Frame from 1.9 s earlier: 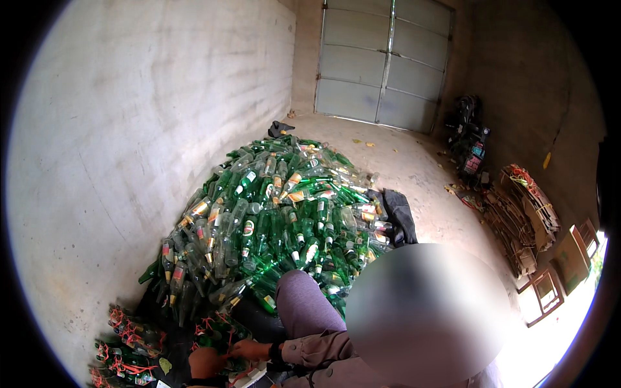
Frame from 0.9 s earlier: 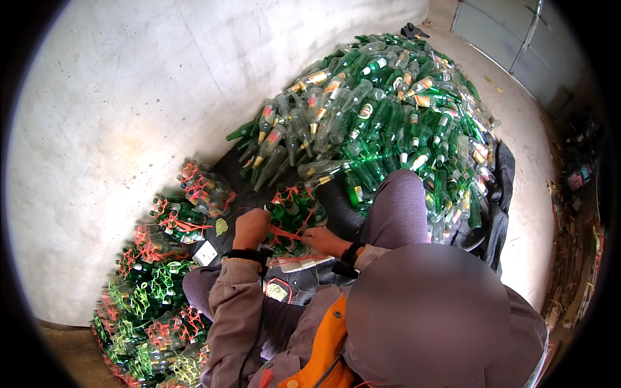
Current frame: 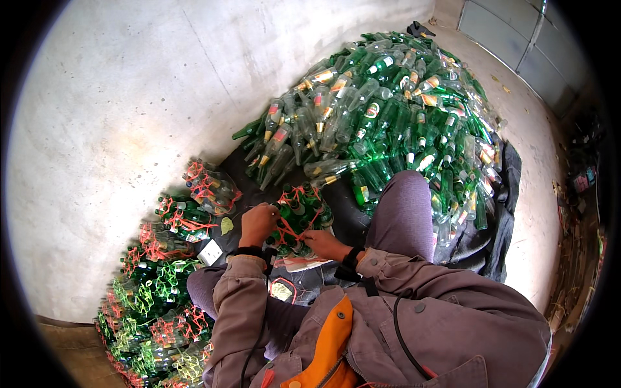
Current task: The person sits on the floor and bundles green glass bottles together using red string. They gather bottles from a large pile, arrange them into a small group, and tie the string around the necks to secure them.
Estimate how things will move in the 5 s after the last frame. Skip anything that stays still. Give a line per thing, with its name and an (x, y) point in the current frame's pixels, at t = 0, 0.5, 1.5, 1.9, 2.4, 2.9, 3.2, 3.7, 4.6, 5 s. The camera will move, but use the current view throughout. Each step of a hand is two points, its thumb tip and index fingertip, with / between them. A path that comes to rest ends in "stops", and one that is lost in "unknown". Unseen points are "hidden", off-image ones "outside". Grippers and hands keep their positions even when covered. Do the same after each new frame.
left hand: (277, 216)/(276, 216) (279, 218)/(273, 215) (274, 221)/(266, 216) (304, 253)/(271, 239) (297, 239)/(270, 234) (292, 232)/(262, 229) (289, 230)/(259, 229) (289, 228)/(264, 223) (293, 232)/(291, 231) (292, 231)/(290, 229)
right hand: (304, 240)/(300, 238) (305, 240)/(300, 240) (311, 244)/(308, 246) (312, 241)/(313, 242) (308, 242)/(309, 242) (308, 244)/(309, 244) (309, 246)/(310, 246) (311, 246)/(311, 246) (305, 229)/(303, 234) (304, 220)/(295, 220)

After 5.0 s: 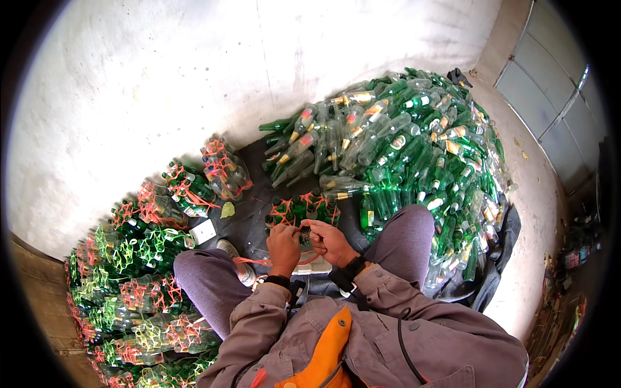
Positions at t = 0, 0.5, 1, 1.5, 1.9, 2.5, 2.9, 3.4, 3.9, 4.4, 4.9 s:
red string: (302, 228) (303, 228) (306, 230) (309, 231) (309, 233) (311, 232) (310, 231) (313, 235) (306, 236) (318, 230) (321, 225)
left hand: (298, 233)/(296, 231) (298, 232)/(297, 228) (298, 232)/(297, 228) (298, 232)/(298, 229) (299, 233)/(299, 229) (296, 237)/(294, 230) (290, 238)/(285, 234) (303, 249)/(299, 246) (300, 226)/(297, 225) (319, 229)/(318, 227) (318, 230)/(315, 230)
right hand: (313, 226)/(304, 223) (313, 228)/(306, 222) (317, 234)/(312, 231) (316, 238)/(314, 239) (314, 238)/(312, 241) (317, 234)/(318, 240) (321, 231)/(328, 227) (318, 225)/(326, 214) (314, 224)/(326, 211) (321, 227)/(330, 218) (320, 225)/(330, 217)

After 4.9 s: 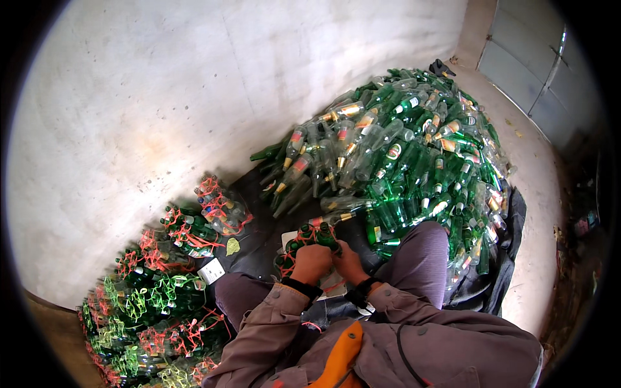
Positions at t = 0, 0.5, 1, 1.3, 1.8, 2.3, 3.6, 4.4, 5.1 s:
bundle of green glass bottles: (309, 248) (316, 251) (315, 255) (316, 253) (318, 254) (321, 252) (320, 254) (312, 260) (310, 262)
red string: (330, 253) (329, 257) (317, 254) (316, 252) (317, 252) (321, 253) (327, 256) (330, 266) (332, 263)
left hand: (328, 260)/(324, 260) (313, 262)/(312, 256) (304, 246)/(302, 245) (303, 240)/(301, 240) (308, 237)/(306, 235) (309, 236)/(308, 224) (317, 251)/(316, 246) (320, 270)/(322, 266) (326, 266)/(322, 267)
right hand: (329, 253)/(337, 243) (341, 256)/(346, 257) (330, 259)/(331, 261) (330, 257)/(328, 258) (328, 261)/(326, 260) (330, 262)/(326, 260) (338, 263)/(336, 262) (337, 272)/(335, 272) (338, 261)/(338, 261)

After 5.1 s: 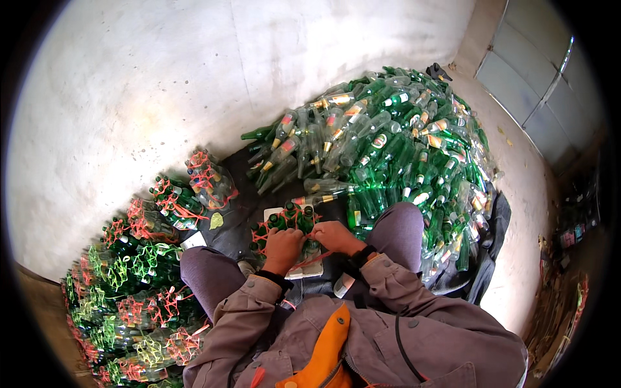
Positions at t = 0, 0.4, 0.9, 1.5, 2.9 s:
left hand: (302, 239)/(299, 239) (305, 236)/(301, 239) (304, 237)/(302, 240) (305, 238)/(301, 239) (263, 221)/(252, 202)
right hand: (314, 234)/(314, 235) (316, 225)/(317, 226) (319, 226)/(322, 227) (315, 227)/(315, 228) (307, 252)/(300, 246)

